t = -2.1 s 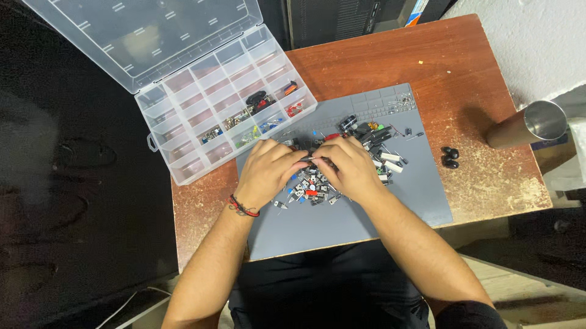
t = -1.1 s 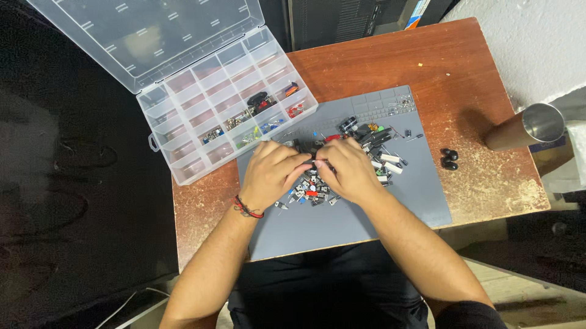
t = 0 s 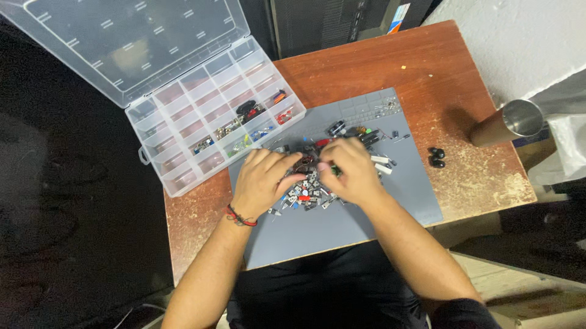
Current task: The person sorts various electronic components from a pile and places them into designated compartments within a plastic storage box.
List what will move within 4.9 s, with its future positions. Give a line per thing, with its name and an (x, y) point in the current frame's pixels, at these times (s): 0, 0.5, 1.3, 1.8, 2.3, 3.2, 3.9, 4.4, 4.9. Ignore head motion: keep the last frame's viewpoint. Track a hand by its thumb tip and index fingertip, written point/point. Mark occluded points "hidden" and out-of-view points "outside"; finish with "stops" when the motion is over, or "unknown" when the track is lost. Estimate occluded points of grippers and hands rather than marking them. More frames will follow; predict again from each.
black cylindrical capacitor: (330, 165) (397, 152) hidden hidden hidden hidden hidden hidden hidden
flat black square component: (351, 134) (351, 134) (351, 134) (351, 134) (351, 134) (351, 134) (357, 138) (361, 138) (374, 141)
left hand: (303, 174)/(301, 155) (298, 170)/(294, 158) (294, 167)/(292, 160) (294, 166)/(292, 161) (293, 166)/(292, 162) (291, 167)/(290, 166) (292, 166)/(290, 166) (292, 166)/(290, 166) (299, 169)/(297, 168)
right hand: (321, 160)/(323, 163) (391, 147)/(393, 145) (367, 142)/(365, 134) (349, 147)/(353, 130) (345, 143)/(348, 135) (369, 131)/(376, 125) (349, 142)/(356, 128) (352, 141)/(353, 124) (358, 135)/(359, 130)

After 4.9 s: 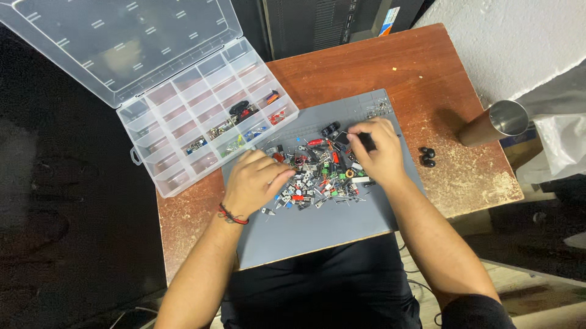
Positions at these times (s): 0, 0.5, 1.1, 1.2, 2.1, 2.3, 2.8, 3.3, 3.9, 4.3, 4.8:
flat black square component: (366, 142) (287, 167) (279, 158) (282, 158) (288, 159) (290, 158) (292, 168) (281, 163) (281, 160) (287, 157) (277, 153)
left hand: (292, 170)/(290, 169) (291, 170)/(289, 156) (274, 161)/(273, 152) (274, 159)/(274, 152) (286, 166)/(285, 161) (289, 172)/(291, 166) (295, 180)/(289, 154) (288, 170)/(280, 149) (283, 165)/(275, 152) (278, 159)/(277, 148) (261, 153)/(263, 150)
right hand: (351, 135)/(351, 131) (291, 166)/(287, 165) (298, 155)/(290, 152) (298, 154)/(290, 150) (298, 155)/(297, 153) (299, 153)/(299, 151) (295, 159)/(291, 157) (296, 159)/(283, 153) (290, 166)/(288, 159) (297, 155)/(293, 151) (299, 154)/(296, 147)

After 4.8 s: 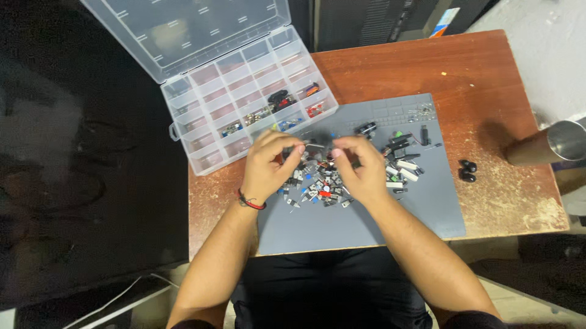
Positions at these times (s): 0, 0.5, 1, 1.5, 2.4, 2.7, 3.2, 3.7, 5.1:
flat black square component: (314, 147) (190, 132) (214, 124) (230, 130) stops
small yellow and white component: hidden (283, 143) (283, 143) (283, 143) hidden hidden (318, 157) (324, 160) hidden
left hand: (301, 144)/(303, 142) (175, 138)/(174, 134) (199, 130)/(198, 126) (213, 126)/(214, 119) (288, 151)/(280, 154) (285, 149)/(280, 156) (311, 157)/(314, 154) (317, 160)/(318, 157) (193, 147)/(193, 140)
right hand: (337, 151)/(335, 144) (338, 148)/(336, 142) (338, 147)/(336, 140) (345, 145)/(345, 136) (393, 134)/(404, 146) (391, 135)/(402, 145) (324, 162)/(322, 151) (324, 164)/(323, 158) (366, 137)/(366, 129)

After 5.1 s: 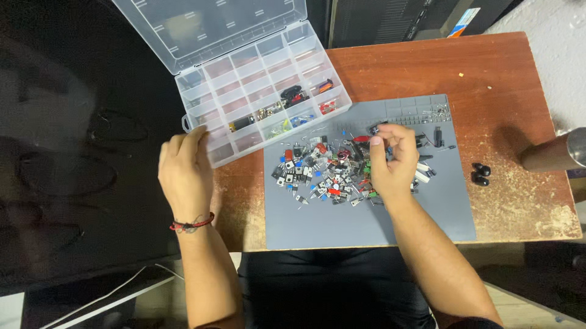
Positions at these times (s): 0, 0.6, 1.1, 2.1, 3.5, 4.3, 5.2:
reddish-brown film capacitor: (320, 148) (320, 148) (320, 148) (322, 151) (333, 155) (331, 158) (334, 162)
left hand: (207, 139)/(207, 131) (223, 153)/(221, 156) (258, 163)/(257, 158) (290, 161)/(294, 153) (327, 154)/(327, 145) (334, 166)/(325, 156) (333, 169)/(334, 158)
right hand: (380, 135)/(382, 127) (382, 136)/(385, 127) (375, 137)/(376, 128) (324, 153)/(323, 149) (331, 156)/(328, 144) (330, 163)/(329, 148) (325, 166)/(326, 152)

